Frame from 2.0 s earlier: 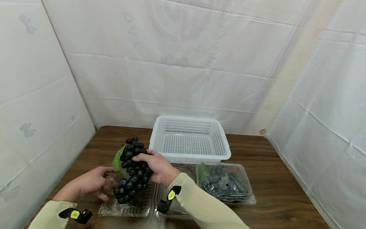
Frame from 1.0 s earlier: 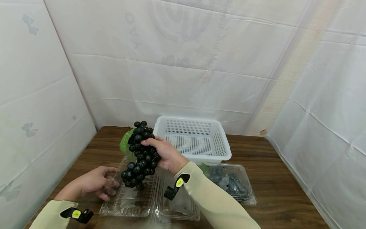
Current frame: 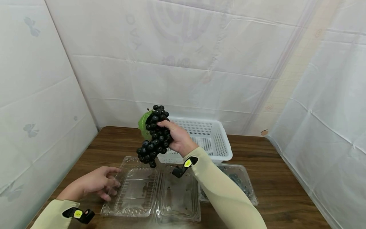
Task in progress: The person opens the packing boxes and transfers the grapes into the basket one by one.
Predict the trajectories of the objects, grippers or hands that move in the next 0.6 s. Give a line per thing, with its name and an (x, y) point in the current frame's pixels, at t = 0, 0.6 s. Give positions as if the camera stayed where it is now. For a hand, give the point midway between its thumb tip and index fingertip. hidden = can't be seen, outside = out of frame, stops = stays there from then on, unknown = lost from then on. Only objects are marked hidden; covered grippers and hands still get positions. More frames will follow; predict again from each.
black grape bunch with green leaf: (156, 135) (168, 127)
right hand: (152, 123) (165, 116)

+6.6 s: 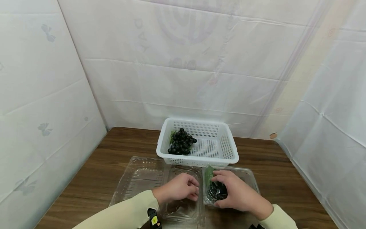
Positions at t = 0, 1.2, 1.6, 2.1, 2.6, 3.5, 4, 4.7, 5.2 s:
clear plastic clamshell box: (230, 188) (231, 188) (231, 188) (230, 188) (231, 188) (230, 188) (230, 188) (236, 190) (241, 191)
black grape bunch with green leaf: (222, 190) (222, 190) (222, 190) (222, 190) (222, 190) (222, 190) (228, 191) (233, 198) (240, 200)
left hand: (195, 190) (201, 193) (201, 194) (200, 191) (202, 192) (201, 192) (201, 192) (206, 200) (214, 206)
right hand: (208, 192) (206, 193) (206, 193) (207, 190) (212, 192) (241, 195) (242, 194) (250, 184) (257, 176)

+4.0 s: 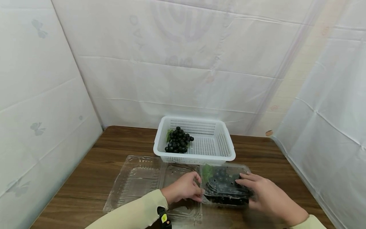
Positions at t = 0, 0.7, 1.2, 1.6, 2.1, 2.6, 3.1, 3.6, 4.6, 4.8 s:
clear plastic clamshell box: (228, 185) (233, 187) (238, 189) (244, 188) (251, 186) (258, 183) (264, 181) (266, 176) (263, 172) (262, 173)
black grape bunch with green leaf: (226, 188) (231, 193) (238, 195) (245, 194) (253, 192) (259, 189) (266, 188) (265, 185) (260, 186) (255, 186)
left hand: (199, 190) (203, 197) (212, 204) (221, 205) (231, 205) (238, 200) (243, 199) (241, 194) (231, 186) (226, 181)
right hand: (239, 191) (247, 181) (254, 173) (257, 164) (263, 159) (270, 154) (277, 150) (275, 145) (281, 143) (282, 147)

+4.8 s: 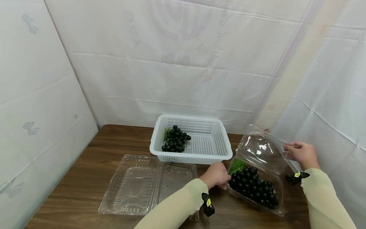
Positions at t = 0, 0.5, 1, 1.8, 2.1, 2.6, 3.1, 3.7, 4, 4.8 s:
clear plastic clamshell box: (259, 172) (256, 177) (253, 181) (252, 185) (252, 185) (252, 185) (251, 185) (249, 187) (245, 189) (237, 191)
black grape bunch with green leaf: (252, 186) (247, 188) (242, 189) (238, 188) (238, 188) (238, 188) (238, 188) (236, 190) (233, 191) (221, 190)
left hand: (223, 180) (218, 176) (216, 174) (212, 171) (212, 170) (213, 176) (215, 184) (213, 183) (208, 182) (198, 178)
right hand: (279, 146) (282, 159) (283, 169) (281, 188) (282, 191) unknown

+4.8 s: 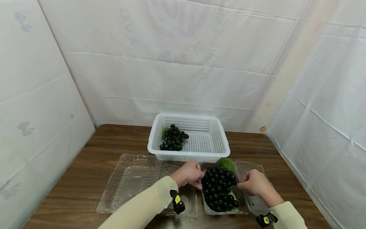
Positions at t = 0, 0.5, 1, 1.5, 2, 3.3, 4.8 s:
right hand: (238, 188) (235, 189) (235, 188) (225, 175) (219, 174) (207, 177) (208, 176)

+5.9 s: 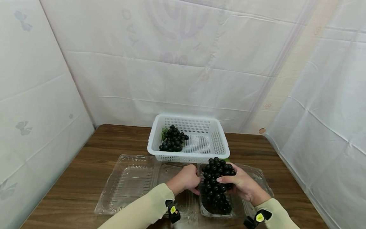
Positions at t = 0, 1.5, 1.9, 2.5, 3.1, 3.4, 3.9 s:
black grape bunch with green leaf: (218, 184) (226, 167) (224, 157) (223, 142) (219, 129) (218, 125) (213, 127)
right hand: (214, 172) (224, 156) (223, 148) (222, 132) (219, 119) (216, 116) (210, 118)

